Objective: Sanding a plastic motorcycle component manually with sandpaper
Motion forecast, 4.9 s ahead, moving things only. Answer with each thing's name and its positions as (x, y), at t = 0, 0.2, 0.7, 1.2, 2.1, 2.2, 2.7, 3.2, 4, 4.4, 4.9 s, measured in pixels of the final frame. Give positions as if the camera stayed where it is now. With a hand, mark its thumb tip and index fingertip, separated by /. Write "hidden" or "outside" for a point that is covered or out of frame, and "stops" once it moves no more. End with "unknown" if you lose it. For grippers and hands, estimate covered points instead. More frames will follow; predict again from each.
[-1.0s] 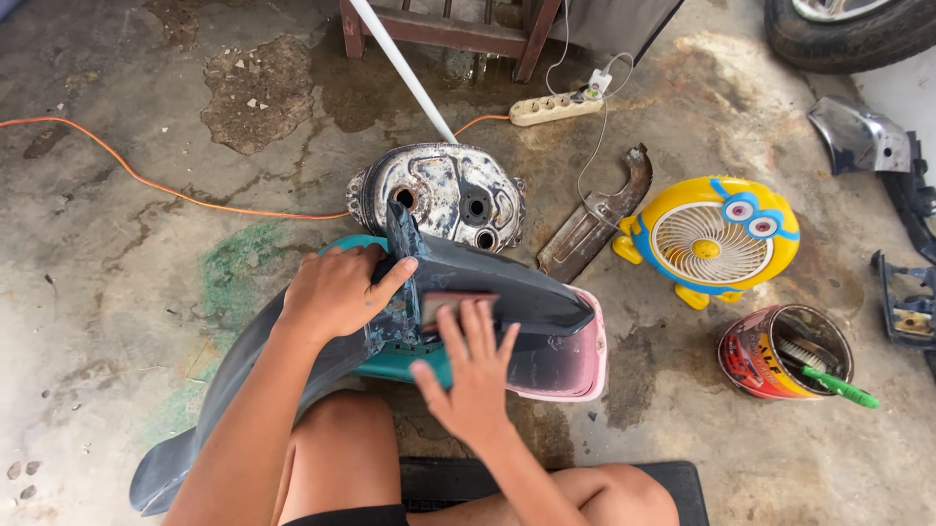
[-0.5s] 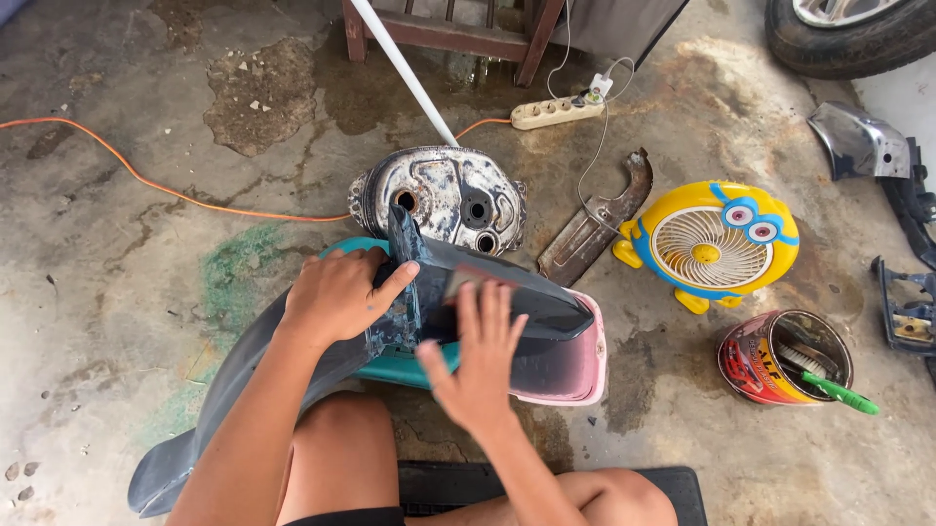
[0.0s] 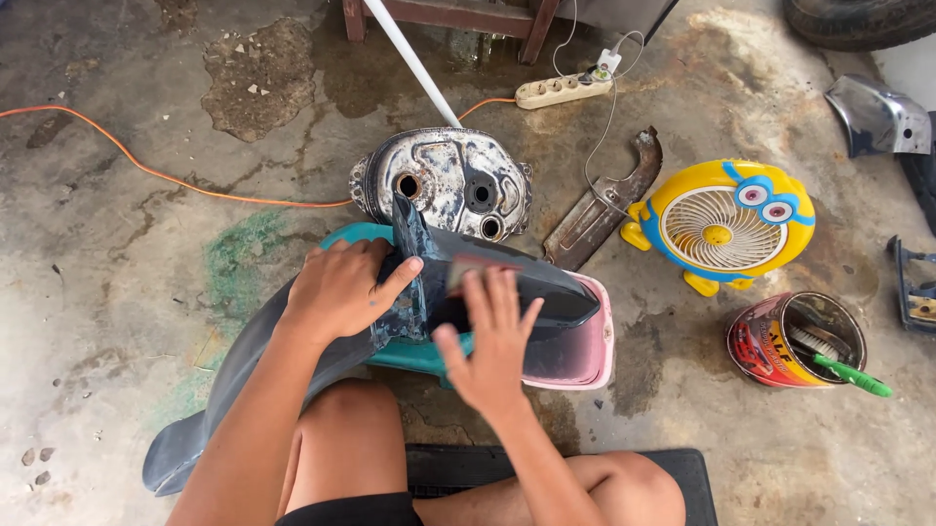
small reddish sandpaper block: (483, 278) (460, 291) (484, 282) (473, 298) (509, 288) (507, 282) (569, 275) (546, 296) (589, 280) (584, 280) (564, 288)
left hand: (414, 268)/(375, 267) (407, 266)/(376, 271) (413, 271)/(390, 266) (409, 273)/(389, 272) (400, 253)/(383, 278) (397, 248)/(379, 280) (395, 239)/(378, 274) (400, 238)/(379, 268) (408, 251)/(382, 262) stops
right hand: (441, 328)/(469, 272) (409, 364)/(445, 291) (441, 336)/(468, 280) (431, 360)/(453, 296) (459, 333)/(491, 283) (469, 326)/(492, 280) (533, 307)/(564, 280) (499, 328)/(539, 293) (549, 296)/(585, 283) (546, 302)/(578, 285) (518, 318)/(561, 288)

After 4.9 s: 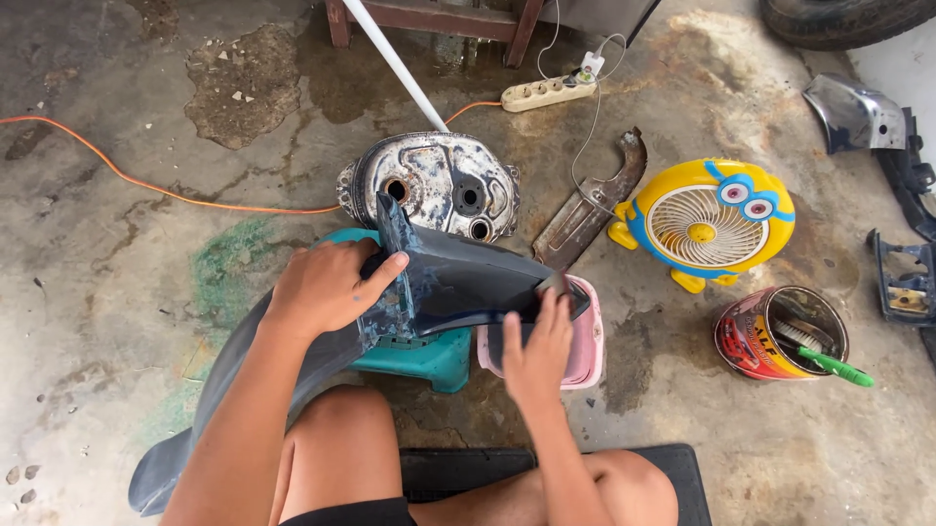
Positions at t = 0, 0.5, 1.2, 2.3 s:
small reddish sandpaper block: (553, 288) (567, 277) (474, 297) (573, 276)
right hand: (509, 319)/(550, 288) (528, 300)/(562, 280) (425, 356)/(462, 299) (532, 307)/(569, 282)

